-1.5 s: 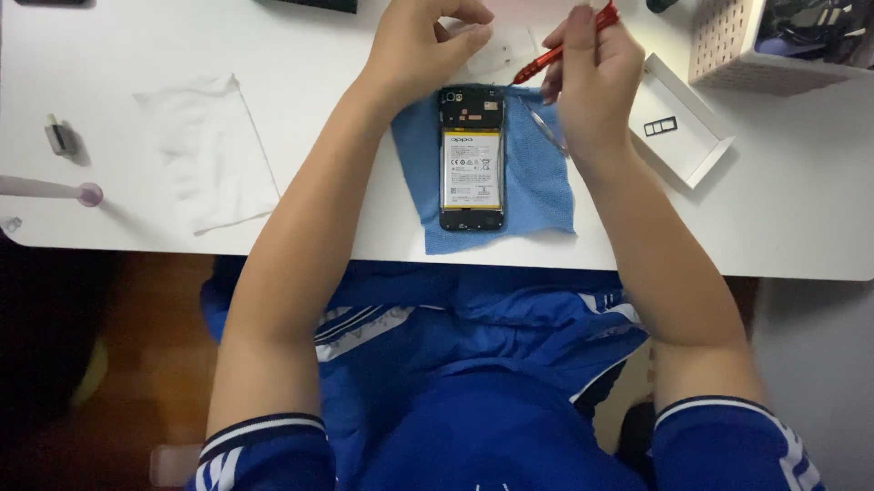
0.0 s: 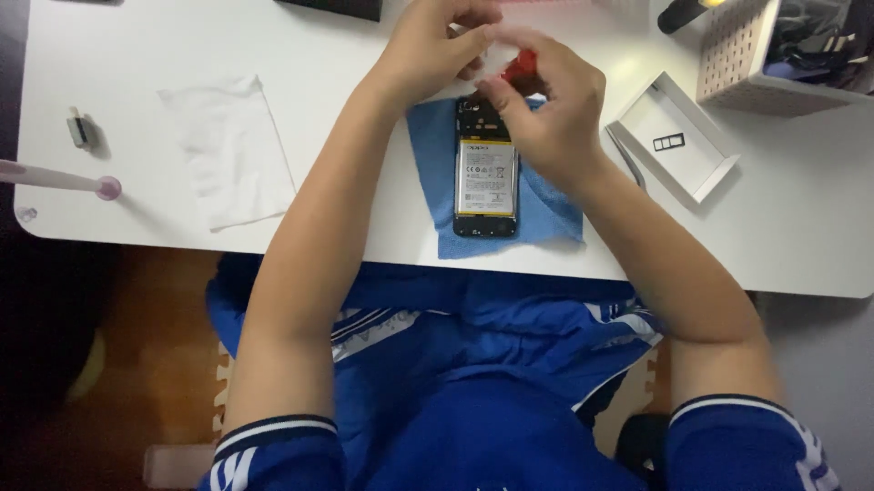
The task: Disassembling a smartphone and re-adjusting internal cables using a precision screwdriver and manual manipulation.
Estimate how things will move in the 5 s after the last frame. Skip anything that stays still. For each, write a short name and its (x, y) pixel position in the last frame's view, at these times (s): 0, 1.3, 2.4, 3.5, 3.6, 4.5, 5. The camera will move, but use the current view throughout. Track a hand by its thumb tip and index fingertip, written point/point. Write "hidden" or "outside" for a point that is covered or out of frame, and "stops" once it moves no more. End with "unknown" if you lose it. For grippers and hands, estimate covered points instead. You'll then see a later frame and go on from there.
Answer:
red precision screwdriver: (513, 70) (486, 64) (487, 47) (482, 50) (485, 61) (573, 19) (585, 24)
left hand: (492, 29)/(499, 20) (485, 33)/(501, 23) (487, 29)/(498, 35) (469, 46)/(496, 34) (473, 35)/(497, 21) (509, 59)/(503, 32) (521, 80)/(523, 60)
right hand: (482, 78)/(493, 39) (458, 69)/(469, 20) (482, 63)/(495, 5) (472, 66)/(487, 6) (464, 66)/(478, 24) outside (587, 1)/outside

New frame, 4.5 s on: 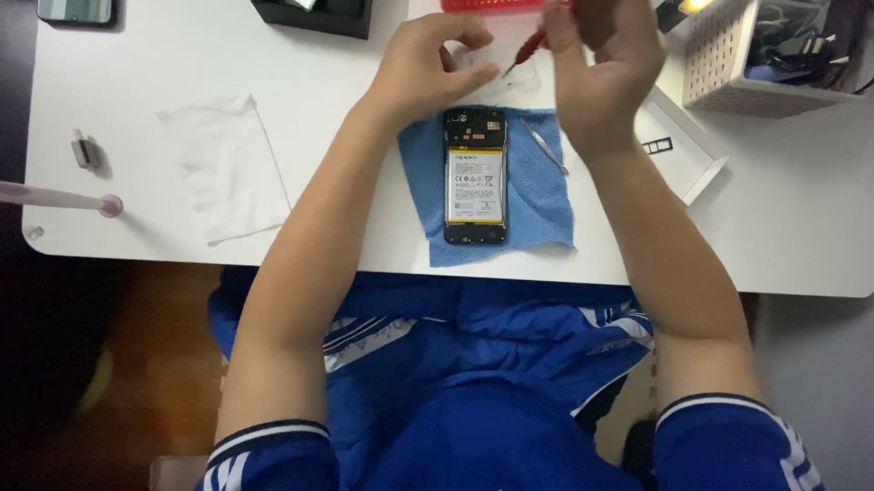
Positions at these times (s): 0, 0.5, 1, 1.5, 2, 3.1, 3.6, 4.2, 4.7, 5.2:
red precision screwdriver: (546, 30) (563, 33) (573, 33) (541, 63) (539, 66) (553, 51) (594, 38) outside (588, 255) (565, 253)
opened smartphone with exposed battery: (475, 176) (475, 176) (475, 176) (475, 176) (475, 176) (475, 176) (475, 176) (452, 142) (506, 141) (475, 199)
black motherboard cover: (475, 128) (475, 128) (475, 128) (475, 128) (475, 128) (473, 131) (437, 57) (712, 142) stops
blue microfiber cloth: (490, 184) (490, 184) (490, 184) (490, 184) (490, 184) (490, 184) (490, 184) (466, 142) (524, 145) (495, 202)
left hand: (492, 69)/(486, 43) (505, 89)/(507, 69) (500, 89)/(501, 85) (503, 88)/(505, 49) (501, 87)/(501, 52) (496, 106)/(469, 79) (458, 75)/(440, 74) (505, 172)/(500, 99) (468, 218)/(456, 181) (469, 242)/(419, 167)
right hand: (545, 4)/outside (563, 11)/(579, 2) outside/(597, 0) (532, 40)/(541, 1) (533, 42)/(543, 3) (565, 18)/(586, 2) outside/(630, 13) outside (554, 262)/(576, 214) (547, 258)/(559, 226)

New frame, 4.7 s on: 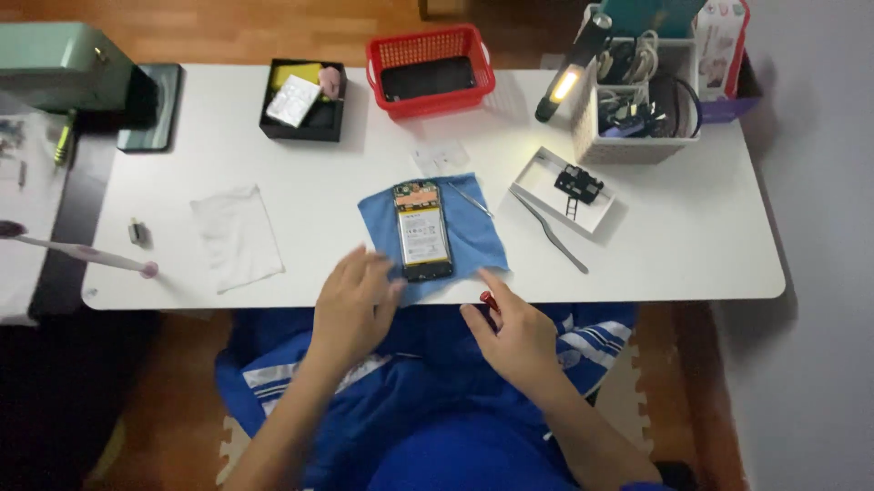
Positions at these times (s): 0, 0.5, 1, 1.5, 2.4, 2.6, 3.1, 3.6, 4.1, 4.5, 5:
red precision screwdriver: (490, 301) (485, 307) (487, 257) (506, 216) (492, 234) (490, 233) (479, 223) stops
opened smartphone with exposed battery: (422, 230) (413, 273) (408, 284) (418, 286) (429, 275) stops
blue microfiber cloth: (434, 232) (427, 274) (417, 275) (425, 269) (429, 261) stops
left hand: (403, 284)/(392, 259) (410, 305)/(373, 256) (442, 343)/(383, 305) (445, 318)/(442, 270) (452, 270)/(451, 252) (453, 266)/(450, 254) (457, 250)/(454, 196) (478, 241)/(477, 244) stops
right hand: (464, 308)/(479, 275) (470, 312)/(479, 289) (462, 263)/(465, 235) (492, 212)/(490, 236) (496, 217)/(486, 232) (494, 218)/(486, 231) (467, 220)/(469, 207) stops

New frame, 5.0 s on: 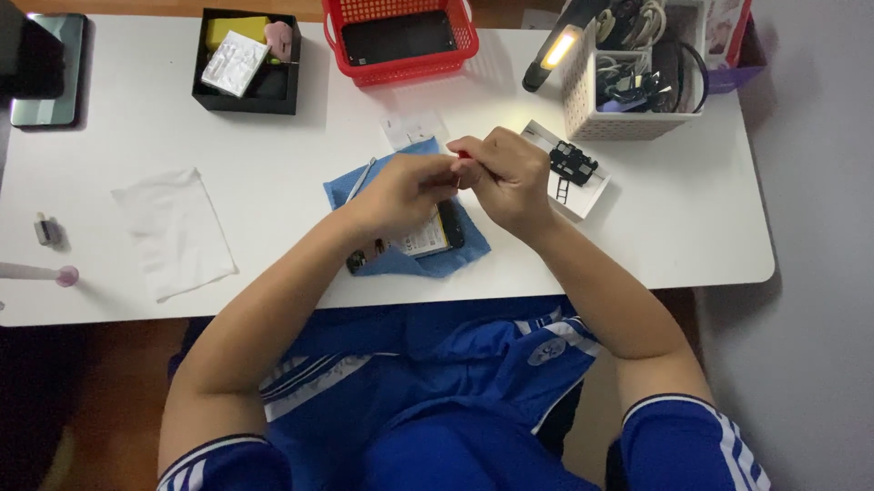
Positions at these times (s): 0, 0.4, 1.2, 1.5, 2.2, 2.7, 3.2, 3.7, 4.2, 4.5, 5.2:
red precision screwdriver: (460, 168) (461, 169) (462, 173) (462, 174) (463, 171) (467, 161) (496, 149) (489, 151) (481, 162) stops
left hand: (460, 195)/(469, 186) (464, 203)/(476, 185) (463, 206)/(472, 185) (473, 207)/(468, 167) (464, 203)/(463, 177) (468, 200)/(463, 175) (450, 195)/(447, 195) (456, 190)/(447, 195) (413, 124)/(415, 122) (413, 122)/(414, 121) (394, 126)/(407, 109)
right hand: (457, 158)/(451, 150) (457, 162)/(452, 149) (456, 172)/(451, 155) (455, 175)/(452, 157) (453, 177)/(448, 155) (452, 164)/(457, 161) (491, 132)/(496, 141) (484, 135)/(488, 145) (475, 151)/(469, 158) (473, 151)/(474, 162) (479, 148)/(477, 159)

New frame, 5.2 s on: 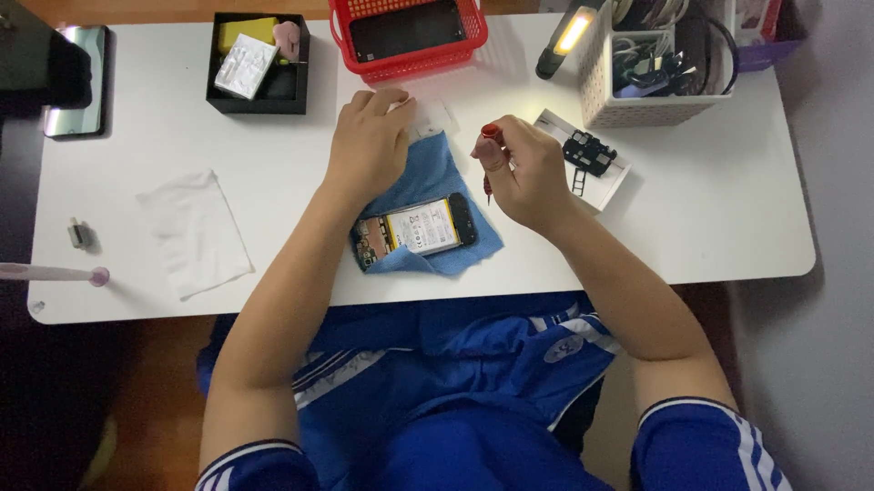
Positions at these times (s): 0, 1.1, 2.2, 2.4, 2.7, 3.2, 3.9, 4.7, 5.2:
red precision screwdriver: (489, 157) (489, 159) (489, 159) (498, 150) (494, 154) (493, 152) (475, 159) stops
small clear plastic screw bag: (425, 120) (427, 119) (427, 103) (425, 111) stops
left hand: (400, 121)/(413, 104) (418, 134)/(419, 126) (418, 136)/(424, 109) (423, 140)/(418, 116) (424, 123)/(401, 125) (407, 117)/(409, 100) (415, 121)/(413, 94) stops
right hand: (482, 143)/(483, 153) (478, 144)/(485, 160) (481, 141)/(487, 156) (487, 133)/(493, 150) (485, 135)/(493, 150) (486, 140)/(499, 149) (469, 152)/(478, 156) (460, 153)/(473, 160) (477, 149)/(462, 121)

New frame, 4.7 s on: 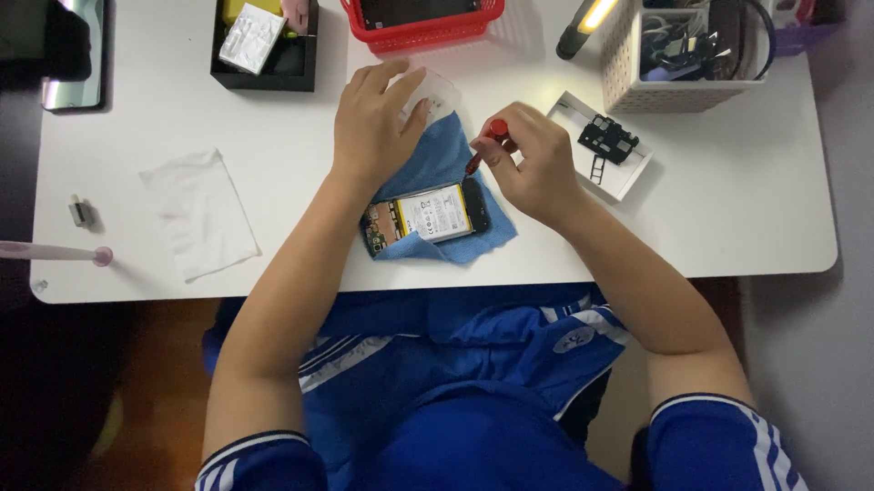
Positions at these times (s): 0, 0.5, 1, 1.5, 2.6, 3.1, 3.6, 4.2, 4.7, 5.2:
right hand: (475, 138)/(487, 146) (493, 135)/(478, 104) (487, 141)/(473, 124) (486, 141)/(474, 124) (481, 164)/(459, 136) (473, 168)/(460, 128) (461, 165)/(471, 98) (464, 168)/(455, 126) (472, 162)/(454, 118) (467, 175)/(444, 128)

